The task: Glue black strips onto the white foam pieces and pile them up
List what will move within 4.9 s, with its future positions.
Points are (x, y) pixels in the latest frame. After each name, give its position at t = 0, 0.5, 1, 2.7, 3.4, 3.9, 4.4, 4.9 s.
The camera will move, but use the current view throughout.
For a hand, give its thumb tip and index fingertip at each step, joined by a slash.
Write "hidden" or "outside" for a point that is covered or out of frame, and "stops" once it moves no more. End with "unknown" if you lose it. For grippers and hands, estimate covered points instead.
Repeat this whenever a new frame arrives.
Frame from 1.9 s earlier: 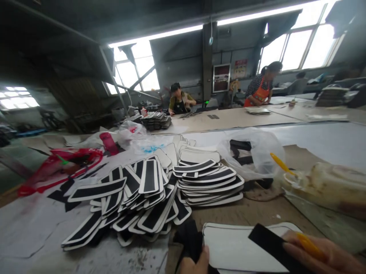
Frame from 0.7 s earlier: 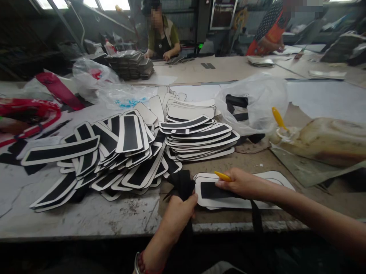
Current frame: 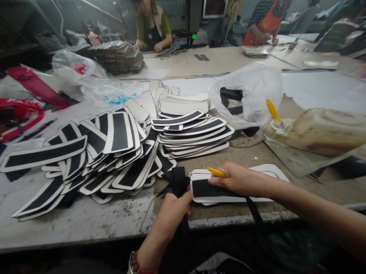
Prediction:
yellow-handled glue brush: (218, 174) (214, 175) (220, 179) (267, 179) (323, 194) (344, 222) (324, 211) (316, 212)
bunch of black strips: (177, 183) (178, 182) (178, 179) (181, 179) (175, 189) (170, 205) (162, 206) (160, 206)
black strip: (232, 190) (232, 190) (235, 191) (223, 187) (239, 196) (254, 208) (236, 206) (222, 199)
white foam piece: (234, 189) (234, 189) (234, 189) (231, 188) (236, 195) (248, 205) (233, 203) (218, 197)
left hand: (197, 191)/(192, 193) (194, 190)/(192, 191) (199, 185)/(192, 194) (203, 189)/(188, 193) (200, 196)/(186, 205) (196, 212)/(185, 221) (189, 210)/(182, 227) unknown
right hand: (209, 182)/(223, 189) (208, 180)/(216, 187) (222, 190)/(225, 189) (262, 180)/(268, 179) (298, 182)/(303, 197) (316, 194)/(317, 208) (294, 191)/(295, 203) (278, 190)/(287, 200)

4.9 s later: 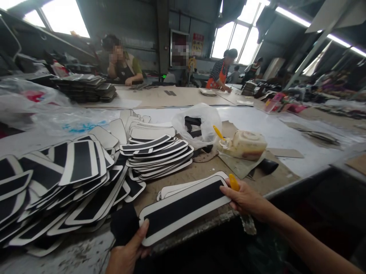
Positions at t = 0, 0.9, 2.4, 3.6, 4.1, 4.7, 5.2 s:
yellow-handled glue brush: (239, 198) (242, 207) (223, 201) (231, 200) (231, 208) (227, 207) (224, 206)
bunch of black strips: (125, 229) (123, 233) (97, 254) (103, 248) (101, 247) (109, 243) (101, 244)
black strip: (184, 208) (187, 214) (174, 213) (178, 214) (175, 220) (178, 213) (170, 212)
white foam piece: (184, 209) (187, 214) (178, 212) (179, 216) (176, 221) (179, 215) (172, 214)
right hand: (218, 188)/(227, 195) (223, 188)/(232, 196) (205, 193)/(213, 196) (210, 193)/(218, 200) (215, 193)/(220, 200) (213, 190)/(220, 198) (206, 194)/(215, 199)

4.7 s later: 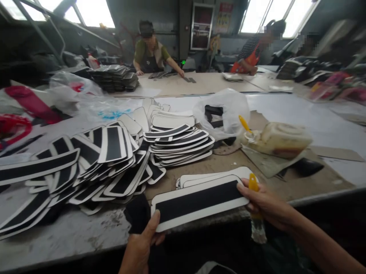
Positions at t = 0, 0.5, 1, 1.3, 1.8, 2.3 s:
yellow-handled glue brush: (255, 205) (251, 204) (254, 205) (253, 215) (249, 208) (244, 199)
bunch of black strips: (138, 215) (132, 214) (131, 217) (134, 216) (132, 214) (129, 217)
black strip: (199, 202) (191, 199) (197, 202) (196, 204) (192, 202) (188, 200)
white foam piece: (199, 203) (191, 201) (198, 203) (197, 205) (193, 204) (188, 201)
left hand: (162, 209)/(159, 224) (161, 207)/(154, 207) (148, 211)/(151, 215) (155, 214)/(151, 224) (155, 211)/(150, 217) (155, 214)/(157, 226)
right hand: (238, 185)/(245, 194) (231, 188)/(240, 195) (233, 194)/(243, 201) (235, 193)/(243, 198) (232, 188)/(239, 193) (223, 186)/(229, 190)

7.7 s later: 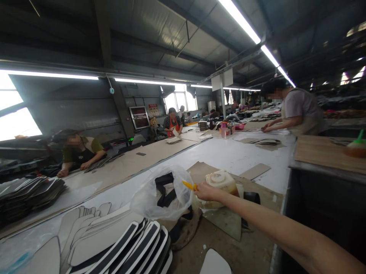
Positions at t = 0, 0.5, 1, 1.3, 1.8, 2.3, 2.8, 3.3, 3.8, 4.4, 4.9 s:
yellow-handled glue brush: (193, 188) (197, 187) (222, 206) outside outside outside outside outside outside outside outside
right hand: (192, 194)/(194, 192) (194, 191)/(198, 189) (216, 202)/(216, 209) outside outside outside outside outside/(220, 270) outside unknown

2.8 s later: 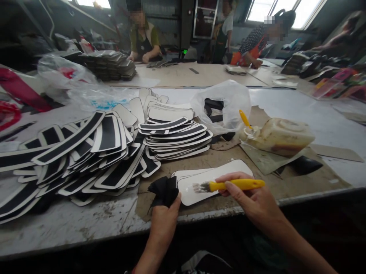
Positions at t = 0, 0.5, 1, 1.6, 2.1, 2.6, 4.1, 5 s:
yellow-handled glue brush: (229, 185) (263, 175) (308, 186) (213, 210) (212, 204) (219, 203) (273, 200) (186, 179)
bunch of black strips: (164, 192) (164, 192) (150, 193) (178, 216) (167, 214) (176, 213) (159, 219) (158, 189)
black strip: hidden hidden hidden hidden (192, 199) (203, 200) (255, 199) (209, 193)
left hand: (180, 192)/(177, 189) (181, 192)/(178, 192) (173, 193)/(170, 200) (204, 220)/(202, 222) (192, 218)/(195, 230) (196, 217)/(206, 241) (184, 219)/(182, 221) (175, 193)/(176, 198)
right hand: (227, 183)/(220, 182) (258, 173)/(255, 171) (295, 177)/(281, 177) (190, 221)/(197, 218) (193, 204)/(193, 207) (196, 204)/(198, 211) (242, 185)/(245, 192) (184, 186)/(186, 184)

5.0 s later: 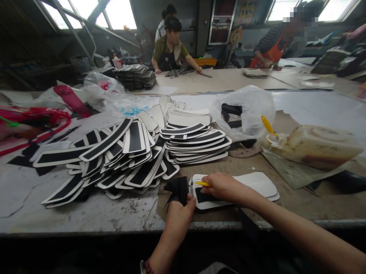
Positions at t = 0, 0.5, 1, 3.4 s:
yellow-handled glue brush: (205, 184) (203, 187) (197, 194) (283, 189)
bunch of black strips: (178, 191) (182, 189) (174, 201) (176, 203)
black strip: (229, 201) (216, 201) (214, 207) (237, 203)
white foam piece: (237, 189) (237, 189) (237, 189) (242, 210)
left hand: (195, 197)/(195, 202) (198, 194)/(195, 197) (199, 201)/(193, 209) (194, 201)/(191, 213)
right hand: (203, 192)/(204, 190) (205, 192)/(204, 189) (200, 200)/(198, 196) (267, 192)/(265, 195)

